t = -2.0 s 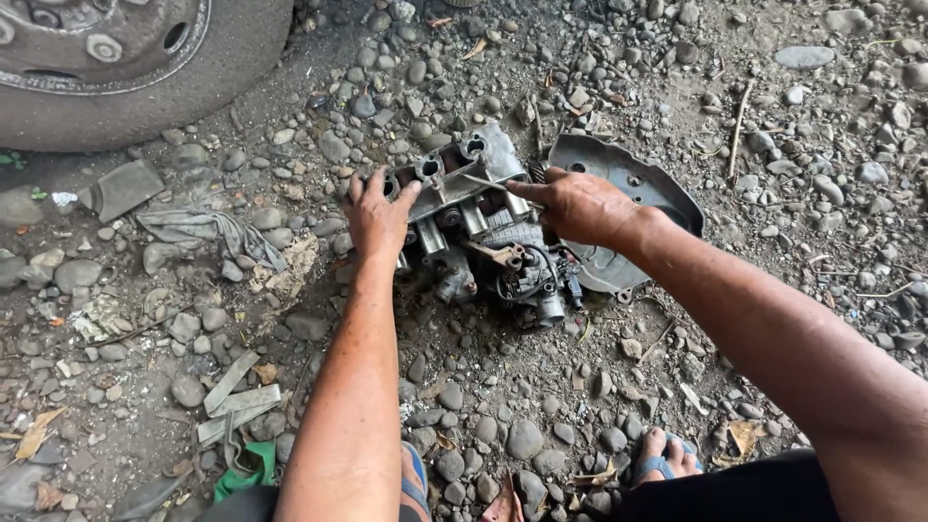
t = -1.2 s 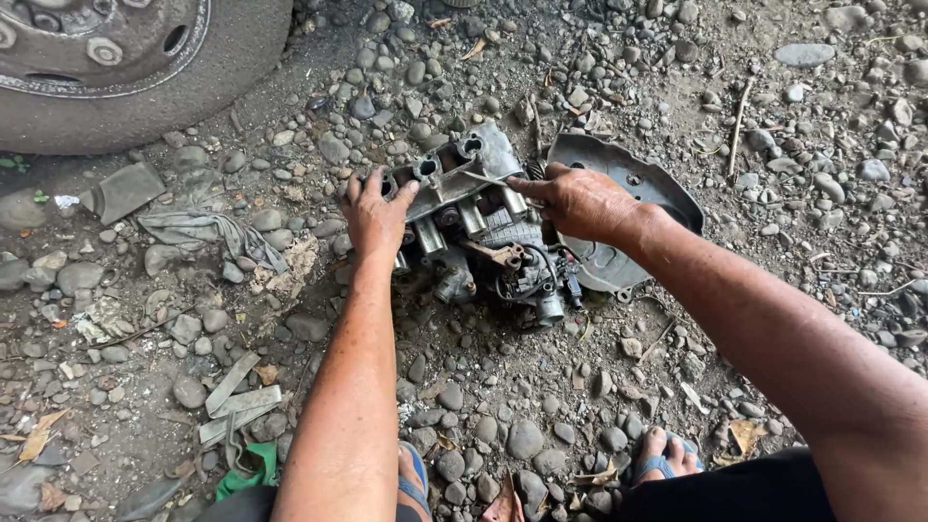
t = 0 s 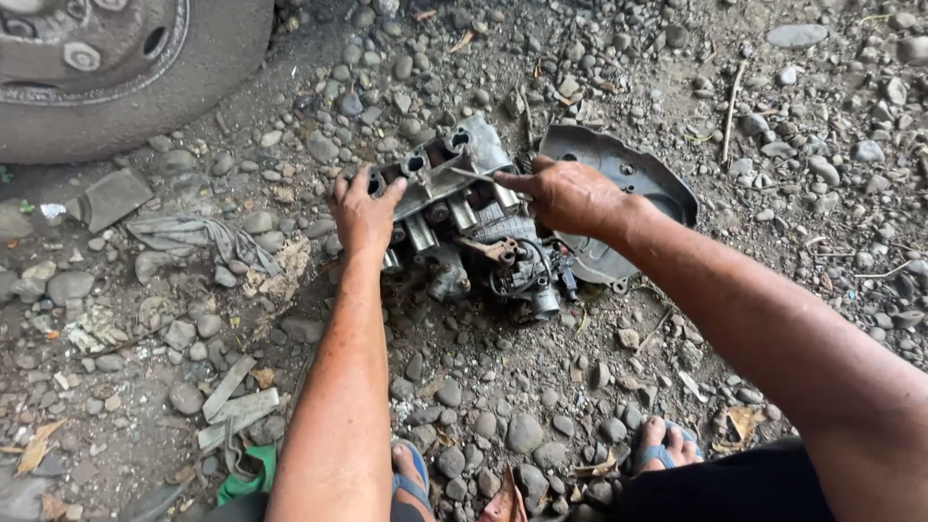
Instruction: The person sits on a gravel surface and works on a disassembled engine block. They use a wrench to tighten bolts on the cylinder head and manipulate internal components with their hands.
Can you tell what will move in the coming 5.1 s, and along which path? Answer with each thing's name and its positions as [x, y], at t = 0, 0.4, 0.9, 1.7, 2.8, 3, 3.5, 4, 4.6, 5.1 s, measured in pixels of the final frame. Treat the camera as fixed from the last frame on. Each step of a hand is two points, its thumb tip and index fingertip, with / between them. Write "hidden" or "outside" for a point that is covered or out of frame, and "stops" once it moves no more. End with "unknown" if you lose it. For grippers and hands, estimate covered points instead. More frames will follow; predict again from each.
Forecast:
screwdriver with orange and black handle: [484, 178] [490, 173] [488, 171] hidden [460, 208] [473, 188] [492, 178] [464, 193] [458, 196] [465, 190]
right hand: [532, 211]/[495, 184] [538, 206]/[503, 180] [536, 205]/[500, 182] [523, 204]/[521, 217] [514, 214]/[501, 220] [512, 215]/[496, 213] [531, 198]/[520, 205] [500, 200]/[490, 214] [497, 209]/[482, 221] [511, 209]/[505, 215]

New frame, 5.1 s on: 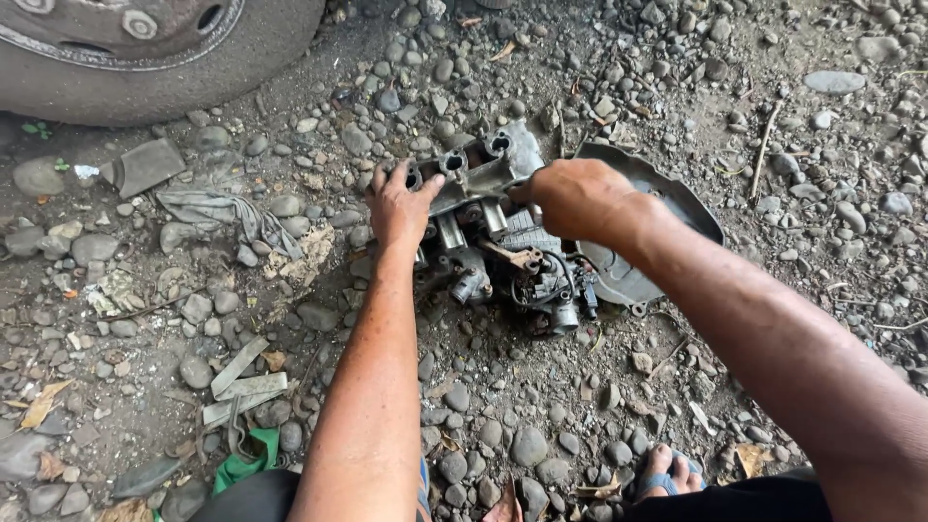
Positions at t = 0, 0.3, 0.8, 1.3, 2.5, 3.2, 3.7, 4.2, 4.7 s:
screwdriver with orange and black handle: [506, 196] [502, 201] [513, 187] [501, 207] [510, 195] [535, 190] [544, 257] [567, 243] [544, 248]
left hand: [441, 179]/[410, 163] [443, 180]/[413, 164] [443, 179]/[409, 165] [443, 181]/[412, 164] [454, 197]/[443, 174] [458, 212]/[449, 176] [450, 213]/[445, 176] [435, 220]/[444, 178] [434, 228]/[428, 172]
right hand: [550, 219]/[541, 224] [549, 222]/[526, 222] [563, 214]/[545, 214] [559, 212]/[522, 215] [549, 227]/[552, 231] [578, 227]/[559, 219] [512, 243]/[515, 247] [534, 247]/[540, 232] [515, 269]/[511, 251]

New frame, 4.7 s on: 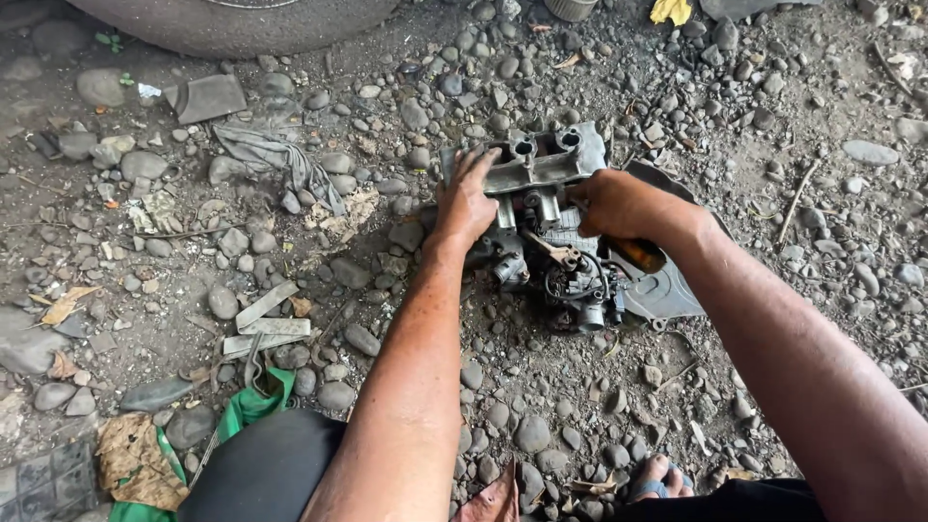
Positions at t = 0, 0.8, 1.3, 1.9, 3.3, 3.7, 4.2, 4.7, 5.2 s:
screwdriver with orange and black handle: [612, 235] [551, 255] [568, 240] [524, 252] [557, 247] [555, 235] [558, 233] [547, 247] [559, 261]
left hand: [490, 206]/[497, 152] [494, 206]/[486, 160] [493, 207]/[484, 157] [495, 205]/[483, 155] [493, 208]/[482, 158] stops
right hand: [581, 249]/[576, 234] [513, 256]/[512, 245] [529, 239]/[518, 226] [503, 233]/[504, 235] [551, 230]/[545, 202] [550, 220]/[542, 195] [544, 234]/[531, 211] [536, 218]/[538, 186] [539, 223]/[529, 195]

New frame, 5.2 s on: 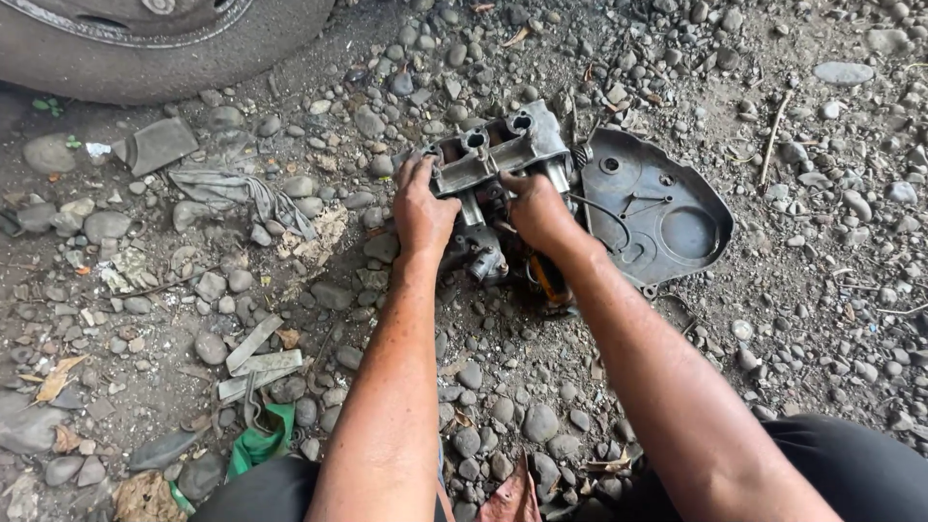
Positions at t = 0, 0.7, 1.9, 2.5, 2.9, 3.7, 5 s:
screwdriver with orange and black handle: [528, 246] [552, 215] [502, 172] [505, 170] [521, 158] [547, 142] [612, 145]
right hand: [501, 212]/[487, 185] [528, 203]/[515, 198] [532, 185]/[510, 184] [543, 185]/[529, 186] [538, 174]/[546, 185] [563, 153]/[551, 158] [601, 148]/[587, 137]

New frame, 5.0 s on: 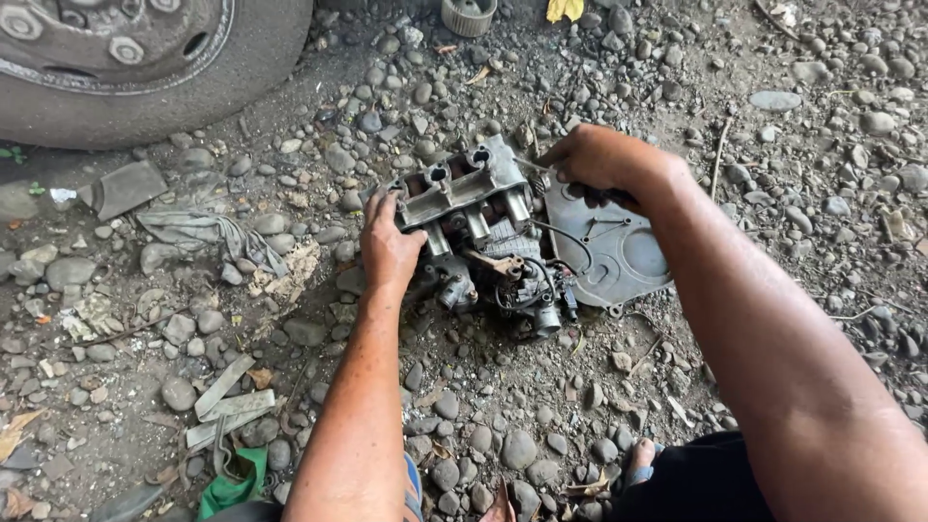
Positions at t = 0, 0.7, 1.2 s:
screwdriver with orange and black handle: [568, 178] [556, 202] [517, 202]
left hand: [425, 239]/[400, 196] [393, 223]/[380, 195] [483, 196]/[483, 188]
right hand: [558, 181]/[545, 172] [545, 200]/[528, 193] [501, 207]/[482, 194]

